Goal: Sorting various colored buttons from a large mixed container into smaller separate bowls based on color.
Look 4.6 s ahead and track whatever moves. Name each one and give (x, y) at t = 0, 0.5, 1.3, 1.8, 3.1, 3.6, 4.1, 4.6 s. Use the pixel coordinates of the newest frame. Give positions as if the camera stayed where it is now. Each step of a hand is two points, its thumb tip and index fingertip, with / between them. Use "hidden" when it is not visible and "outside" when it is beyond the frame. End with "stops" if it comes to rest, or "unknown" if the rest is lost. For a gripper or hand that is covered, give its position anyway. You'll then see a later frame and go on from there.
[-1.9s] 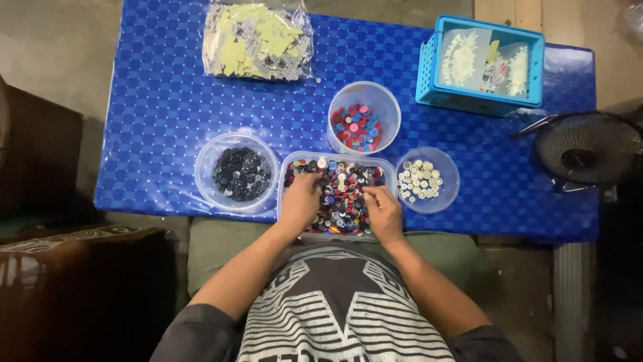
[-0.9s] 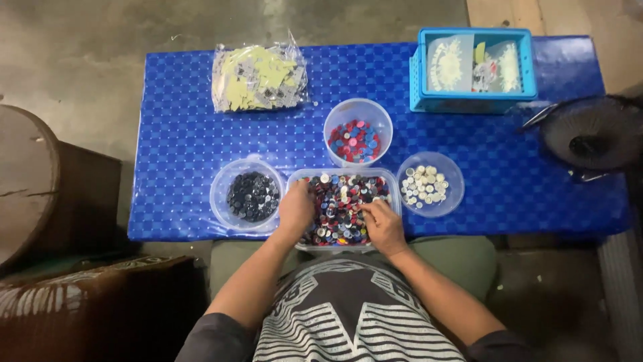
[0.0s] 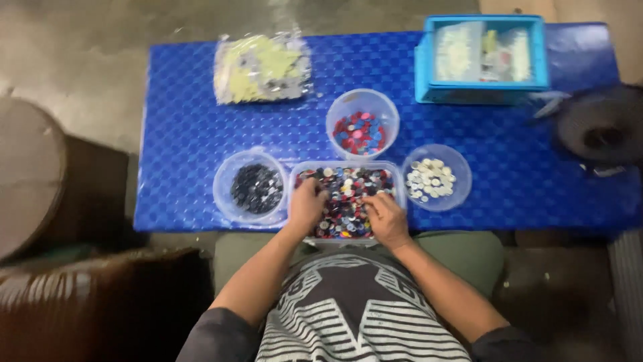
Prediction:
small blue button: hidden (335, 194) (344, 205) (327, 197) (338, 199) hidden hidden hidden
left hand: (327, 196)/(321, 194) (340, 198)/(338, 191) (346, 216)/(348, 197) (323, 198)/(324, 186) (335, 202)/(335, 198) (328, 173)/(327, 162) (333, 203)/(323, 197) (352, 153)/(348, 140)
right hand: (367, 206)/(363, 200) (363, 203)/(362, 195) (351, 206)/(349, 202) (370, 198)/(368, 195) (358, 218)/(354, 208) (364, 213)/(361, 204) (369, 210)/(367, 201) (351, 219)/(355, 218)

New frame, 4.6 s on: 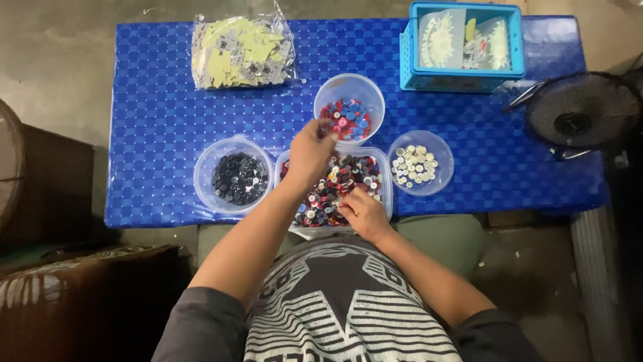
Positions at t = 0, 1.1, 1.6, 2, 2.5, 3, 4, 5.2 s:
handful of mixed buttons: hidden hidden (312, 184) (314, 195) (318, 200) (320, 202) (319, 204) (318, 198)
left hand: (338, 139)/(333, 126) (311, 204)/(302, 192) (318, 188)/(314, 182) (295, 170)/(321, 171) (296, 178)/(326, 182) (291, 178)/(323, 181) (294, 181)/(324, 187) (289, 182)/(316, 185)
right hand: (338, 207)/(342, 206) (363, 179)/(361, 172) (355, 200)/(354, 190) (355, 193)/(352, 187) (320, 189)/(320, 183) (341, 180)/(342, 175) (341, 179)/(340, 176) (339, 173)/(337, 162)

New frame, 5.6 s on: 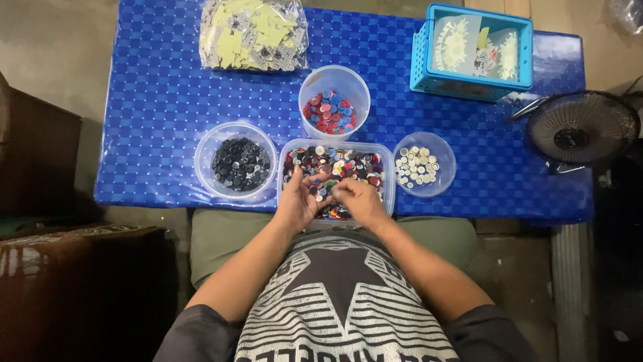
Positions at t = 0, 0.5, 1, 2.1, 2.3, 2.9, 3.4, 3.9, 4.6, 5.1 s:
light blue button: (333, 190) (350, 158) hidden hidden hidden hidden hidden hidden hidden hidden
right hand: (335, 193)/(332, 190) (353, 159)/(354, 164) (344, 183)/(341, 174) (321, 178)/(316, 173) (325, 188)/(325, 186) (338, 178)/(336, 173) (347, 175)/(344, 171) (316, 196)/(322, 190) (334, 178)/(334, 178) (327, 186)/(323, 180)

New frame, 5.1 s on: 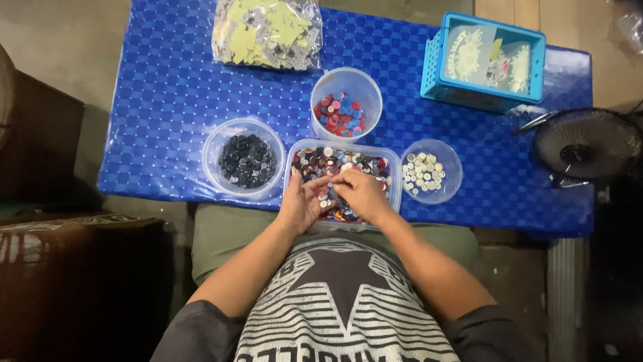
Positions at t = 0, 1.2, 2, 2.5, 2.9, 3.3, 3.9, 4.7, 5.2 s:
white button: hidden (331, 206) (331, 202) (332, 196) (332, 190) (411, 159) (411, 159) hidden hidden
left hand: (292, 168)/(333, 177) (299, 167)/(341, 180) (294, 170)/(334, 176) (300, 173)/(338, 181) (299, 170)/(341, 178) (297, 167)/(340, 176) (306, 173)/(342, 185) (318, 175)/(337, 176) (311, 173)/(337, 176)
right hand: (334, 186)/(330, 180) (361, 144)/(359, 131) (338, 202)/(339, 193) (333, 197)/(330, 196) (343, 188)/(340, 185) (394, 174)/(390, 172) (331, 193)/(331, 190) (422, 179)/(416, 170) (333, 195)/(338, 193)

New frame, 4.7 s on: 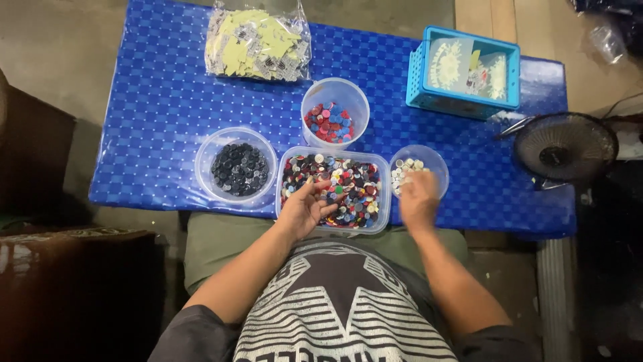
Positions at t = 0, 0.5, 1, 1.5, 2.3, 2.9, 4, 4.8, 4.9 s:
small red button: hidden hidden hidden hidden (335, 190) (345, 180) (345, 181) hidden hidden
left hand: (309, 181)/(329, 182) (303, 179)/(328, 182) (299, 179)/(330, 185) (291, 178)/(328, 181) (286, 175)/(327, 180) (286, 175)/(328, 182) (283, 176)/(324, 181) (292, 178)/(333, 188) (295, 178)/(334, 189)
right hand: (410, 183)/(404, 175) (325, 200)/(329, 198) (333, 192)/(332, 190) (319, 200)/(326, 198) (340, 191)/(336, 190) (357, 176)/(343, 181) (353, 179)/(346, 174) (325, 194)/(327, 191) (324, 196)/(331, 193)

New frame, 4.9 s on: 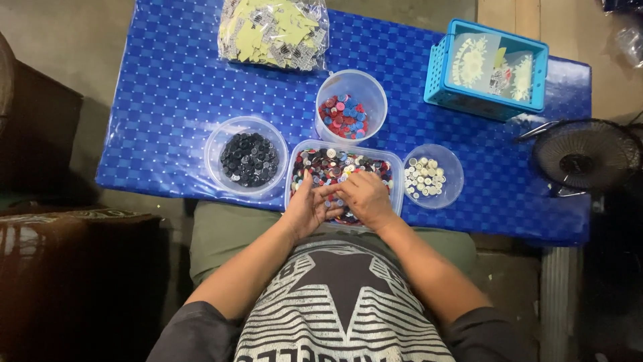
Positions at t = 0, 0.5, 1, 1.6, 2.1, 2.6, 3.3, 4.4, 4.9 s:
left hand: (305, 171)/(344, 185) (302, 170)/(338, 179) (303, 170)/(337, 178) (332, 184)/(335, 174) (339, 206)/(324, 191) (328, 197)/(319, 190) (335, 168)/(332, 166) (356, 132)/(349, 124) (323, 200)/(309, 189)
right hand: (335, 192)/(341, 189) (352, 139)/(353, 140) (329, 194)/(336, 193) (387, 154)/(387, 145) (376, 200)/(380, 186) (360, 200)/(364, 197) (364, 206)/(366, 200) (386, 193)/(382, 186) (369, 217)/(374, 210)

